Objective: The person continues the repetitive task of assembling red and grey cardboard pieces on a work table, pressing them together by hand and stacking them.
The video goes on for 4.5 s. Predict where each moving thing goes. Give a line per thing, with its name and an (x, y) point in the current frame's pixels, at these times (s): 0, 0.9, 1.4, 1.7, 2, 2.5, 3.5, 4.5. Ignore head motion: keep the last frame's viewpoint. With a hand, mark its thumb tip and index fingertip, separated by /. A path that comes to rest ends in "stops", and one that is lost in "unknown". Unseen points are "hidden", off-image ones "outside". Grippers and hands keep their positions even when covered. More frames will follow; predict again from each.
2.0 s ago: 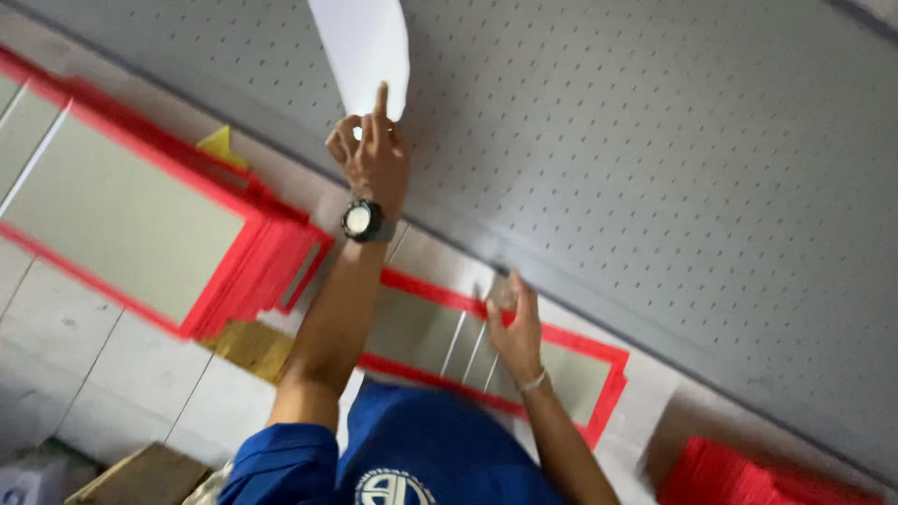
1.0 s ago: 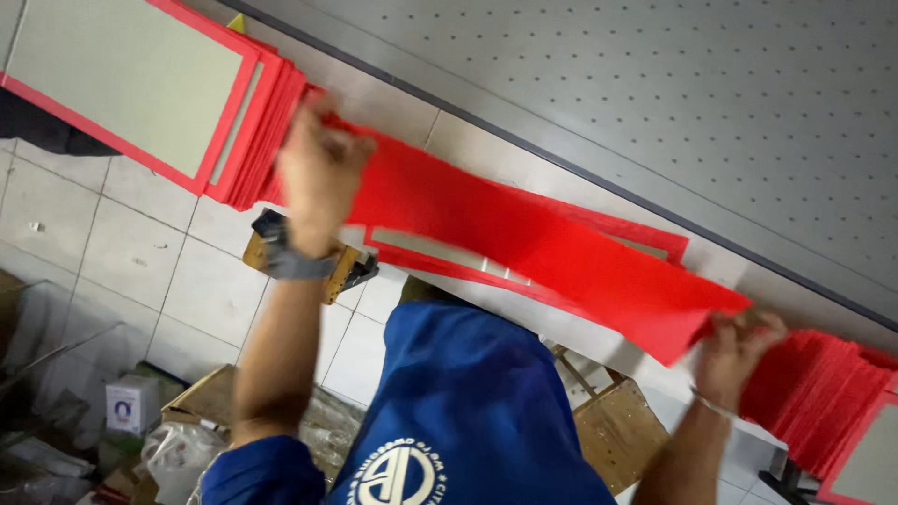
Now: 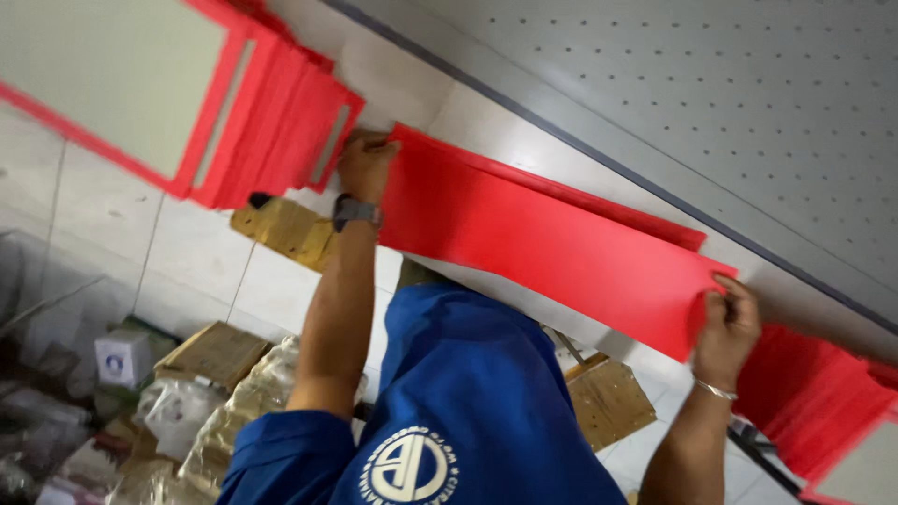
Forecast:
stack of red-edged grey boards: (603, 208) (603, 208) (603, 208) (603, 208) (603, 208) (603, 208) (603, 208) (573, 188)
long red paper sheet: (550, 245) (518, 225) (525, 235) (531, 229) (534, 232) (537, 242) hidden hidden
red-edged grey board: (863, 470) (863, 470) (863, 470) (863, 470) (863, 470) outside (540, 242) (533, 228)
left hand: (401, 143)/(395, 138) (393, 142)/(379, 134) (426, 151)/(405, 119) (616, 303)/(646, 271) (439, 193)/(424, 153) (514, 229)/(506, 188) (442, 173)/(422, 138) (416, 130)/(387, 148)
right hand: (715, 298)/(719, 284) (675, 268)/(677, 255) (673, 267)/(678, 254) (665, 269)/(688, 253) (666, 270)/(691, 254) (814, 424)/(873, 449) (582, 267)/(640, 249) (728, 252)/(695, 269)

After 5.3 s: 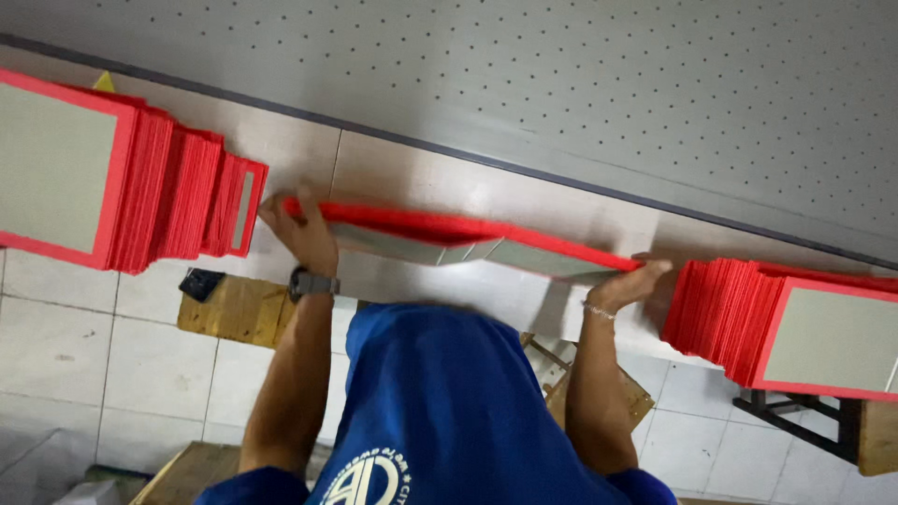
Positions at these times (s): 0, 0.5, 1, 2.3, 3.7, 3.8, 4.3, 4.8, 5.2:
stack of red-edged grey boards: (460, 229) (477, 241) (473, 240) (473, 240) hidden hidden hidden hidden hidden
red-edged grey board: (460, 250) (477, 241) (473, 240) (473, 240) (473, 240) (473, 240) (473, 240) hidden hidden
long red paper sheet: hidden hidden hidden (219, 1) (321, 230) (409, 234) (482, 267) (481, 252) (459, 250)
left hand: (304, 192)/(295, 201) (375, 173)/(328, 173) (444, 258)/(431, 215) (274, 111)/(256, 52) (96, 139)/(56, 150) (232, 171)/(217, 185) (336, 210)/(314, 201) (335, 201)/(327, 194) (330, 199)/(315, 195)
right hand: (676, 267)/(647, 265) (631, 219)/(637, 238) (451, 267)/(462, 230) (455, 246)/(455, 219) (545, 270)/(549, 222) (594, 277)/(619, 253) (636, 295)/(637, 284) (637, 273)/(638, 259) (605, 267)/(611, 255)

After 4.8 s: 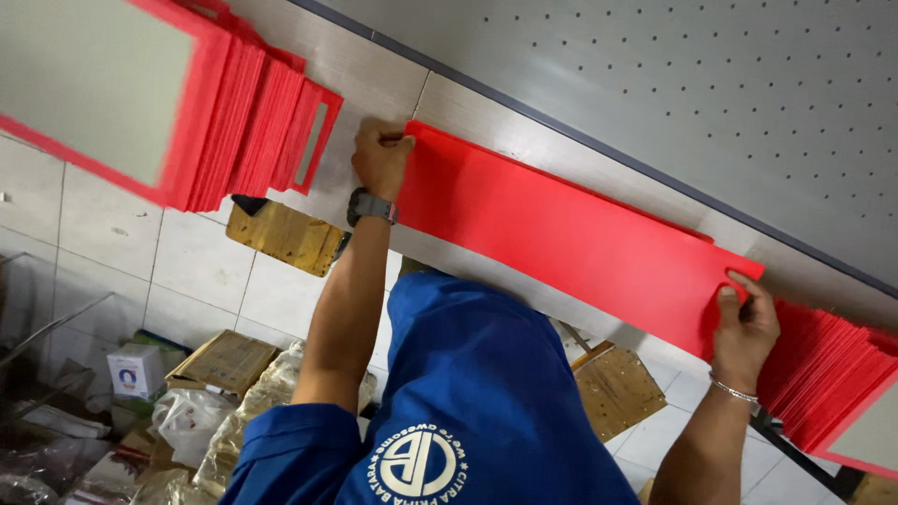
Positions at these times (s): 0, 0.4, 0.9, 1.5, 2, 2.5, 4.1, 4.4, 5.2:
long red paper sheet: (564, 238) (534, 226) (528, 222) (537, 222) (537, 222) hidden hidden hidden hidden
red-edged grey board: (870, 432) (870, 432) (870, 432) (870, 432) (801, 381) (541, 226) (529, 238) (529, 238) hidden
long red paper sheet: hidden hidden hidden hidden hidden outside (397, 120) (552, 246) (535, 234)
left hand: (412, 144)/(404, 134) (405, 138)/(390, 131) (403, 139)/(385, 129) (562, 249)/(571, 200) (578, 249)/(589, 243) (403, 141)/(375, 131) (128, 17)/(89, 58) (385, 161)/(363, 145) (404, 146)/(390, 143)
right hand: (727, 296)/(734, 281) (687, 277)/(698, 265) (675, 267)/(688, 254) (813, 375)/outside (618, 341)/(671, 320) (567, 261)/(615, 235) (667, 258)/(653, 232) (723, 300)/(748, 296) (694, 286)/(705, 272)

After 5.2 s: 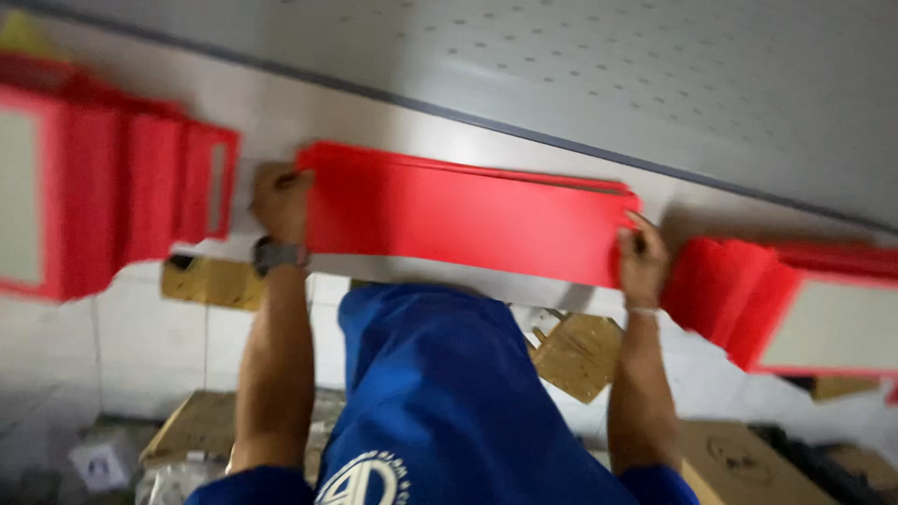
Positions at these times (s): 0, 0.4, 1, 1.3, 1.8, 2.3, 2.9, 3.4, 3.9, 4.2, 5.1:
long red paper sheet: (470, 222) (443, 216) (416, 201) (416, 201) (416, 201) hidden hidden hidden hidden hidden hidden
red-edged grey board: (835, 325) (835, 325) (835, 325) outside (710, 290) (453, 212) (471, 222) stops
long red paper sheet: hidden hidden hidden hidden hidden hidden outside outside (323, 236) (402, 201) (477, 228)
left hand: (314, 169)/(299, 168) (302, 167)/(284, 173) (482, 233)/(484, 185) (489, 232)/(489, 183) (502, 234)/(510, 214) (314, 184)/(268, 151) outside outside unknown
right hand: (624, 234)/(630, 218) (603, 216)/(610, 198) (672, 237)/(728, 233) (748, 295)/(830, 298) (553, 298)/(600, 266) (511, 227)/(557, 195) (560, 232)/(587, 215) (508, 185)/(531, 156) (461, 144)/(512, 83) (616, 190)/(663, 158) (628, 243)/(643, 222)

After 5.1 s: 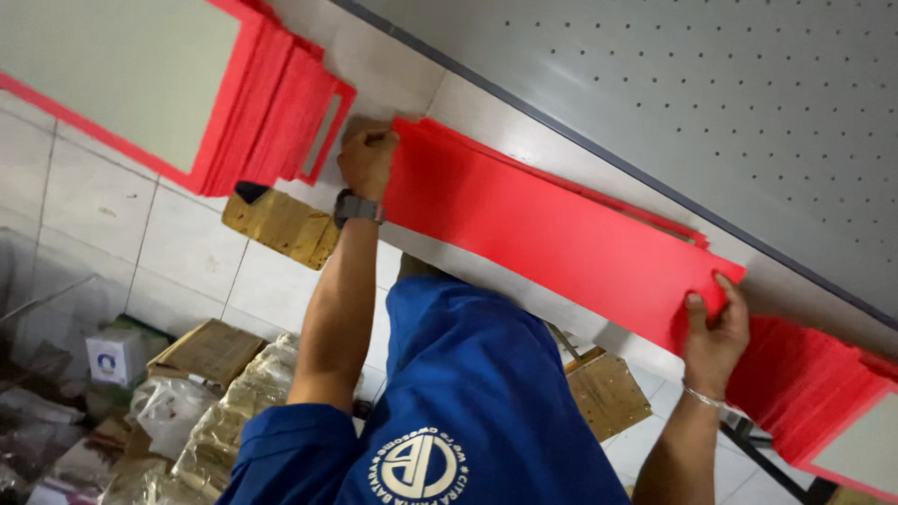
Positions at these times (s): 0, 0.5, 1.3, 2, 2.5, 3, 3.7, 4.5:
long red paper sheet: (554, 238) (522, 219) (560, 227) (524, 214) hidden hidden hidden hidden
red-edged grey board: (863, 442) (863, 442) (863, 442) (843, 394) (543, 219) (524, 208) stops
left hand: (394, 139)/(392, 135) (383, 134)/(382, 128) (417, 139)/(412, 116) (696, 272)/(688, 273) (411, 143)/(392, 131) (496, 203)/(494, 162) outside outside
right hand: (695, 301)/(717, 284) (663, 270)/(683, 253) (711, 296)/(755, 291) (705, 369)/(754, 373) (584, 252)/(636, 239) (573, 250)/(615, 238) (574, 213)/(590, 196) (566, 145)/(594, 116)

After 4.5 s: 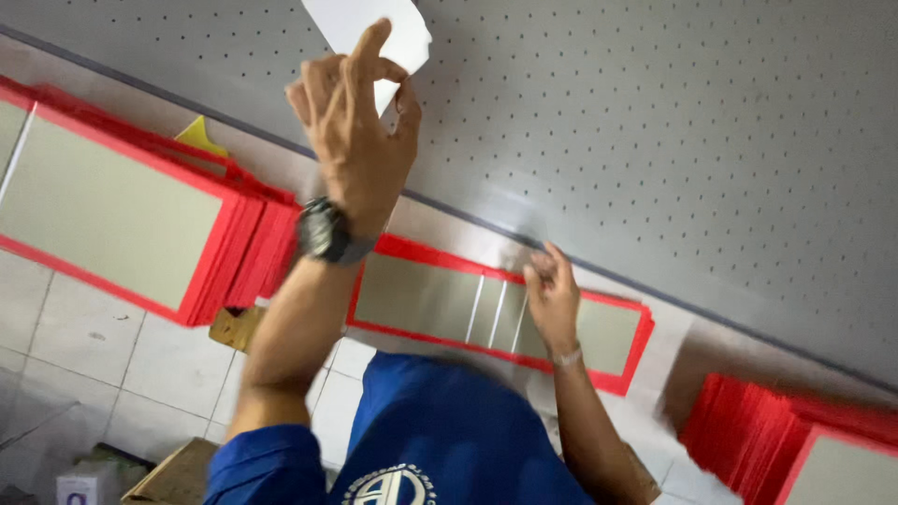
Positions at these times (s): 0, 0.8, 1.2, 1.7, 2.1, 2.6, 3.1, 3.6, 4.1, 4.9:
long red paper sheet: (368, 28) (399, 330) (514, 377) (500, 357) (494, 342) (525, 344) (514, 349) (530, 370) (586, 453) (586, 453)
red-edged grey board: (852, 474) (852, 474) (852, 474) (852, 474) (852, 474) (852, 474) (852, 474) (852, 474) (852, 474) (770, 494)
left hand: (389, 95)/(376, 38) (186, 208)/(175, 238) (370, 273)/(352, 269) (375, 272)/(369, 268) (363, 269)/(352, 267) (363, 273)/(361, 265) (554, 321)/(547, 284) (420, 309)/(400, 267) (407, 286)/(371, 254) (542, 331)/(545, 326)
right hand: (529, 280)/(548, 254) (648, 365)/(687, 333) (697, 401)/(711, 394) (683, 398)/(687, 385) (639, 372)/(647, 361) (641, 360)/(645, 347) (622, 354)/(643, 338) (625, 356)/(647, 338) (741, 435)/(825, 465) (631, 481)/(701, 464)

